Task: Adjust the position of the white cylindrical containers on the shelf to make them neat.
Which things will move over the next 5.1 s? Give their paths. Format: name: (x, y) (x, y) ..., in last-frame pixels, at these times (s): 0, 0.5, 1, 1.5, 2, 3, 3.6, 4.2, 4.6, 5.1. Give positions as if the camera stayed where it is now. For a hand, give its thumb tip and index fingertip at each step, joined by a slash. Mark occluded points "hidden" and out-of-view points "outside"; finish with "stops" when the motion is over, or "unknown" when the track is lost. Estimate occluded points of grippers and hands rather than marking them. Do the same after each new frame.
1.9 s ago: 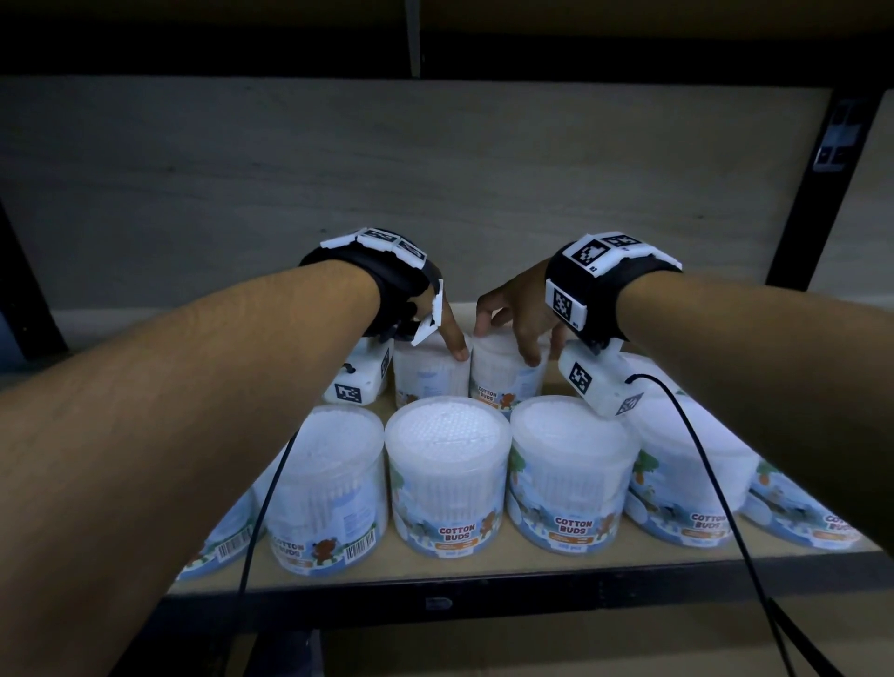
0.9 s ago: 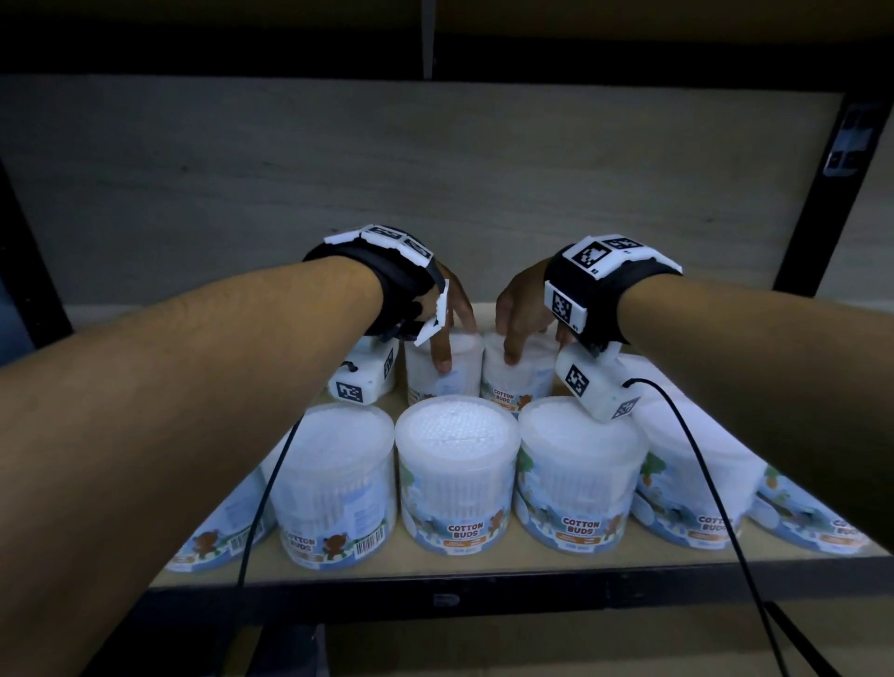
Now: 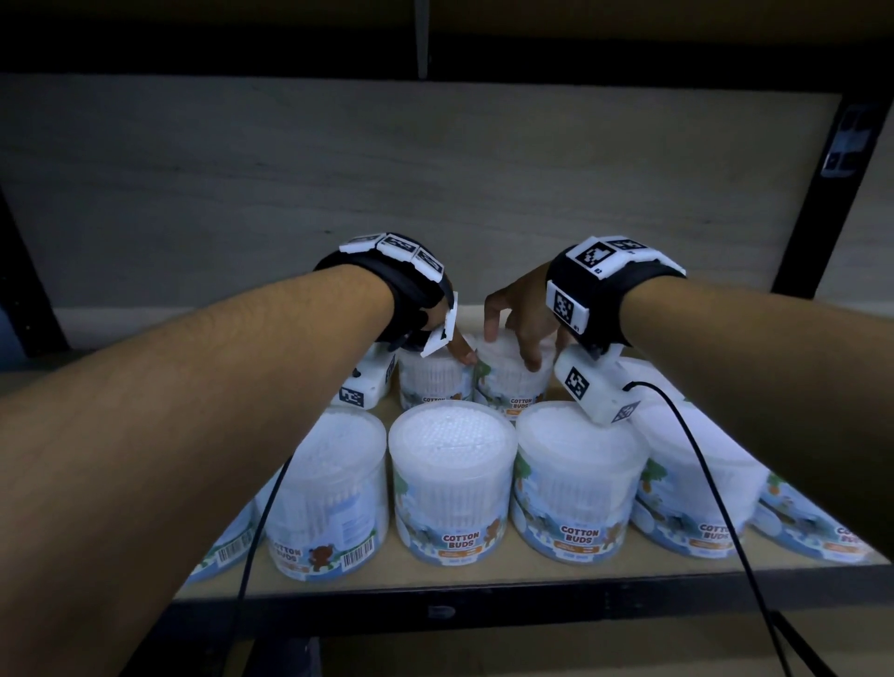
white cotton bud tub: (513, 375) (516, 375) (533, 380) (542, 384) (547, 390) (550, 392) (537, 388) hidden hidden hidden
left hand: (461, 355)/(431, 329) (454, 350)/(431, 334) (482, 360)/(435, 349) (484, 375)/(434, 361) (479, 387)/(436, 370) (479, 402)/(434, 382) (409, 346)/(402, 310) (283, 359)/(293, 314) (269, 353)/(277, 309) unknown
right hand: (536, 370)/(493, 336) (521, 350)/(501, 334) (538, 361)/(507, 339) (551, 370)/(514, 347) (548, 379)/(514, 365) (555, 395)/(517, 367) (488, 354)/(468, 330) (351, 339)/(356, 316) (326, 335)/(334, 306) unknown

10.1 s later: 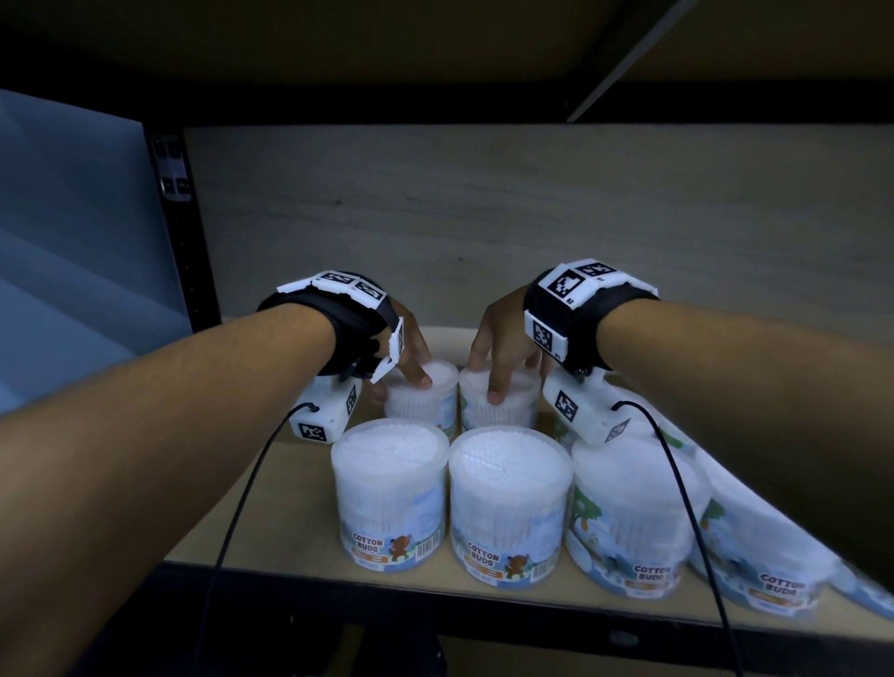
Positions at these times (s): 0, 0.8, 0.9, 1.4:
left hand: (428, 387)/(427, 364) (434, 395)/(432, 372) (433, 400)/(432, 376) (428, 410)/(426, 386)
right hand: (491, 392)/(475, 361) (490, 410)/(488, 385) (484, 411)/(490, 380) (481, 396)/(496, 373)

